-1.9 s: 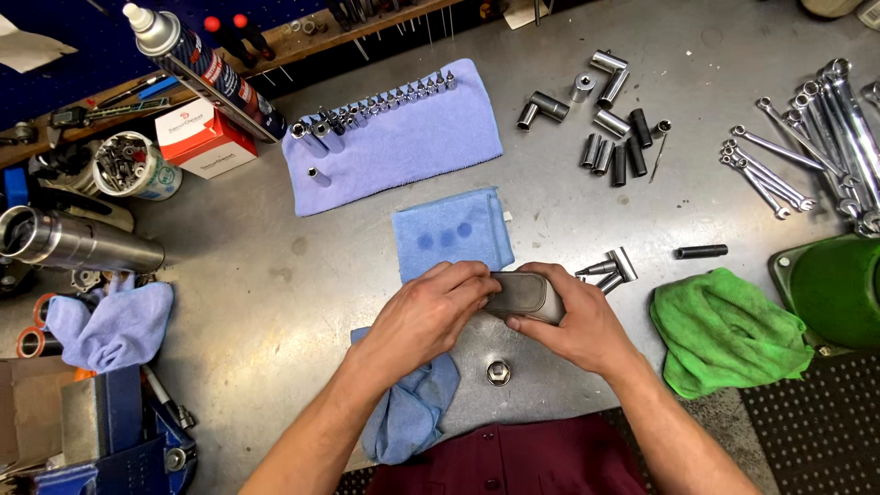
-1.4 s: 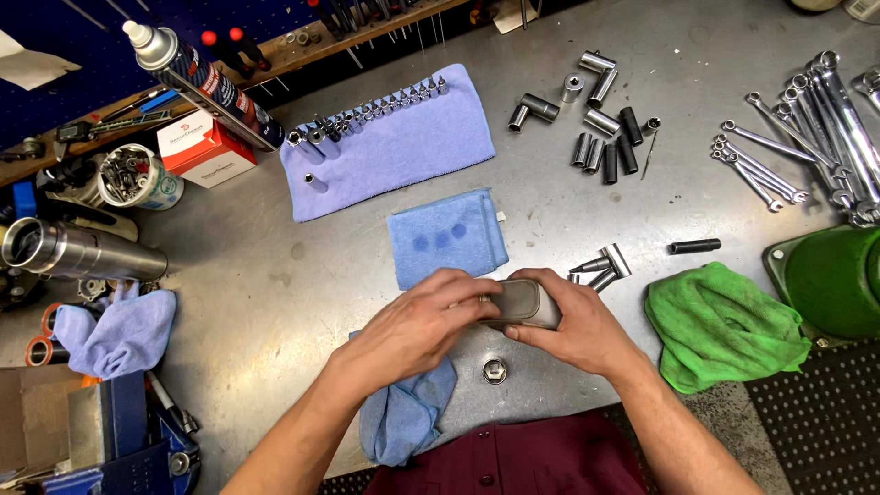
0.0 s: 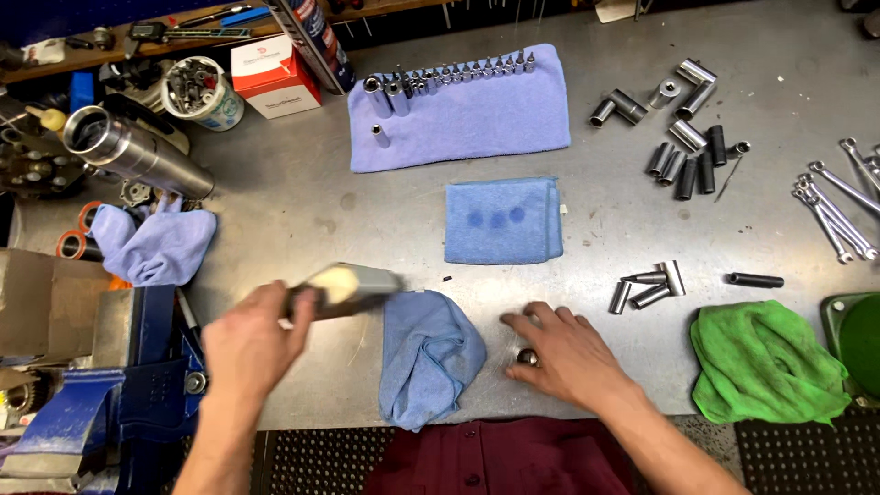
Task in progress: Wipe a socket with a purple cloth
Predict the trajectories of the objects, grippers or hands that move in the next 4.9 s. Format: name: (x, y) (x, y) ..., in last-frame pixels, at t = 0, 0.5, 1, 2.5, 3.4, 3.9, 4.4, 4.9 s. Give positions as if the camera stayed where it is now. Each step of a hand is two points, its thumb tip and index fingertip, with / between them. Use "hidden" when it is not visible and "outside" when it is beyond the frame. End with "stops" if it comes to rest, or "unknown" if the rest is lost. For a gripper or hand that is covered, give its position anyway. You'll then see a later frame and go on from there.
rectangular metal can: (344, 290) (247, 314) stops
large chrome socket: (527, 357) (531, 315) (520, 223) (526, 206) (524, 205) (492, 235) (498, 242) (527, 195)
left hand: (314, 298)/(288, 315) (196, 313)/(167, 329) (437, 261)/(450, 247) (476, 304)/(485, 281) (473, 305)/(484, 282) (470, 304)/(482, 282) stops
right hand: (510, 374)/(508, 322) (531, 330)/(538, 306) (518, 241)/(532, 220) (522, 219)/(534, 201) (519, 218)/(532, 201) (487, 260)/(498, 224) (490, 251)/(502, 239) (526, 208)/(535, 189)

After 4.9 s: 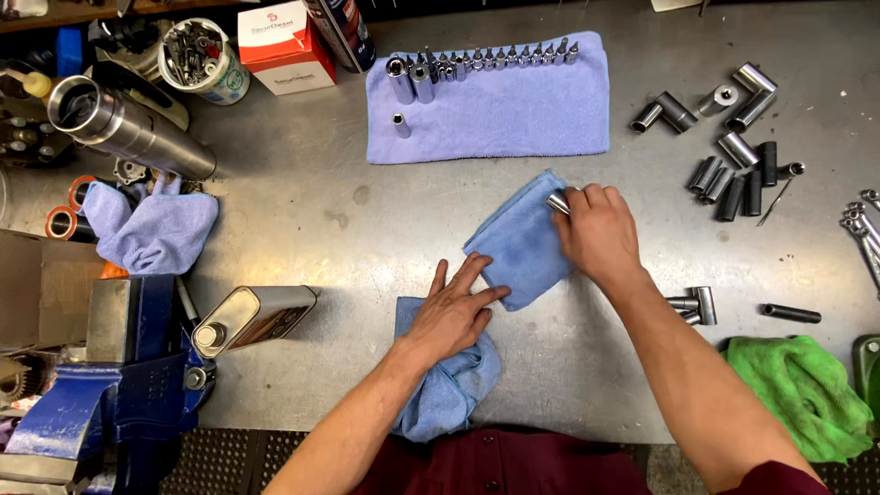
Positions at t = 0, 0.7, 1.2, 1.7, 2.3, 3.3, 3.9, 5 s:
large chrome socket: (560, 203) (546, 213) (543, 211) (553, 199) (523, 244) (549, 211) (546, 210) hidden
right hand: (558, 217)/(570, 197) (537, 226)/(548, 195) (538, 225)/(549, 197) (548, 211)/(556, 189) (522, 253)/(525, 235) (543, 227)/(558, 203) stops

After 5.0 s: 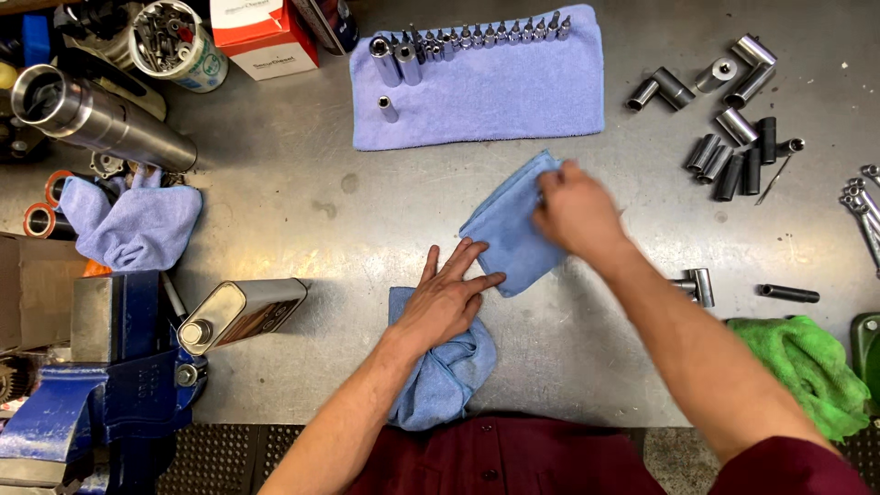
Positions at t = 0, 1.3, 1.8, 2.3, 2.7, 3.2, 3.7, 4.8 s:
large chrome socket: hidden (512, 248) (507, 242) (540, 218) (562, 203) (565, 187) (567, 183) (507, 249)
right hand: (538, 211)/(547, 187) (513, 267)/(504, 236) (510, 258)/(516, 231) (548, 208)/(562, 196) (555, 220)/(571, 194) (560, 203)/(576, 180) (561, 200)/(577, 173) (505, 263)/(517, 237)

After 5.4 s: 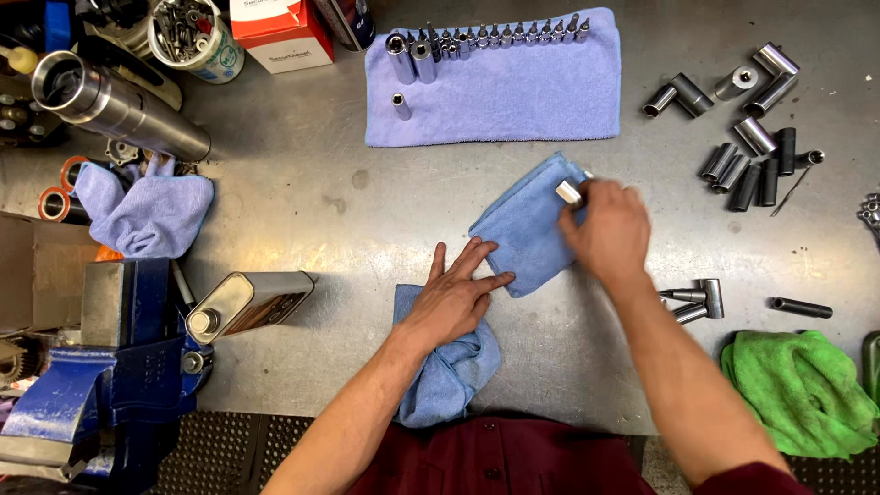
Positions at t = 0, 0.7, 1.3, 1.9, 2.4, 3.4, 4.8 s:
large chrome socket: (569, 194) (578, 214) (514, 292) (500, 334) (483, 330) (485, 152) (639, 171)
crumpled blue cloth: (447, 360) (447, 360) (446, 359) (452, 383) (458, 368) stops
left hand: (486, 297)/(512, 279) (482, 291)/(503, 268) (429, 360)/(421, 339) (472, 340)/(473, 331) (466, 303)/(477, 315) (385, 324)/(387, 296) (534, 196)/(522, 180)
right hand: (567, 213)/(584, 194) (584, 226)/(588, 220) (526, 306)/(518, 295) (494, 356)/(501, 315) (472, 352)/(488, 310) (487, 163)/(501, 114) (650, 176)/(659, 161)

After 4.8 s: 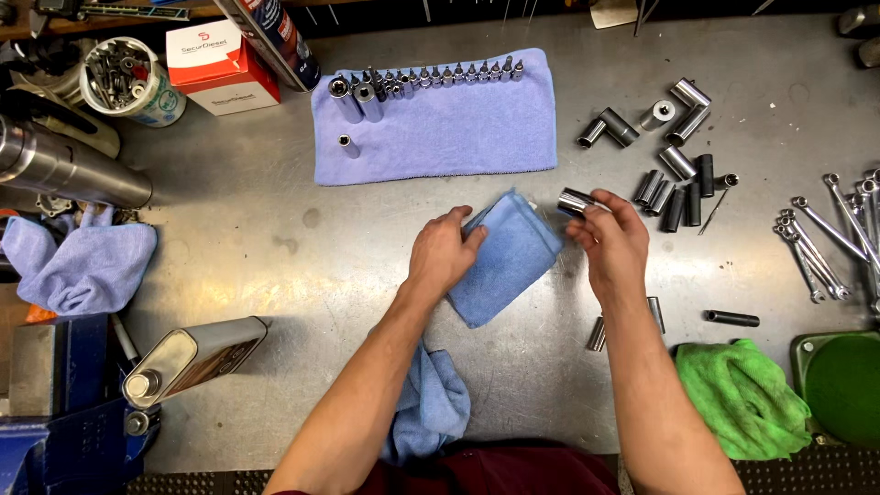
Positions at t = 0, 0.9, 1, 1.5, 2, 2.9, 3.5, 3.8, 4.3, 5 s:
large chrome socket: (576, 205) (549, 205) (551, 204) (513, 304) (459, 369) (392, 361) (400, 390) (405, 411) (420, 415) (419, 428)
crumpled blue cloth: (428, 404) (428, 404) (428, 404) (428, 404) (411, 387) (437, 412) (449, 414) (412, 454) (436, 453) (438, 435)
left hand: (483, 231)/(471, 214) (500, 228)/(497, 220) (500, 226)/(504, 202) (396, 368)/(399, 359) (454, 415)/(426, 421) (358, 333)/(369, 363) (412, 426)/(418, 372) (354, 423)/(393, 379) (371, 444)/(401, 372) (377, 422)/(415, 410)
right hand: (586, 210)/(594, 195) (559, 211)/(568, 194) (562, 211)/(571, 194) (530, 310)/(524, 288) (473, 380)/(470, 356) (452, 440)/(445, 385) (468, 403)/(424, 338) outside/(418, 367) (474, 434)/(455, 389) (433, 460)/(436, 397)

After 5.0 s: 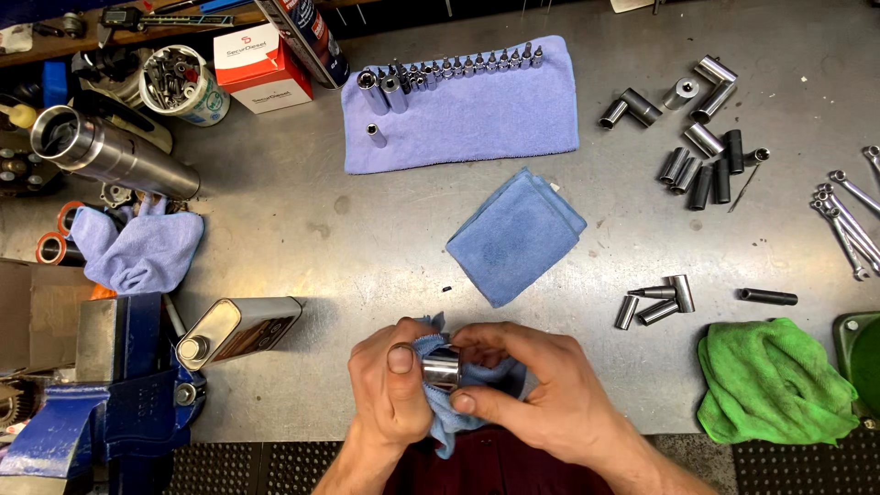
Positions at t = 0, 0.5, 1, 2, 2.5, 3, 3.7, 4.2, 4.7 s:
large chrome socket: (441, 368) (466, 358) (468, 368) (488, 181) (449, 106) (427, 95) (403, 97) (415, 87) (411, 93)
crumpled blue cloth: (461, 385) (459, 377) (461, 389) (417, 349) (407, 357) stops
left hand: (402, 353)/(438, 356) (452, 373)/(465, 324) (427, 324)/(454, 323) (402, 346)/(406, 321) (405, 344)/(412, 329) (400, 341)/(407, 328) (395, 337)/(402, 325) (396, 337)/(403, 325) (391, 314)/(397, 292)
right hand: (455, 400)/(458, 343) (467, 380)/(473, 335) (467, 402)/(479, 348) (513, 195)/(497, 196) (472, 112)/(455, 120) (440, 93)/(434, 109) (417, 89)/(421, 94) (413, 95)/(429, 83) (471, 101)/(478, 99)

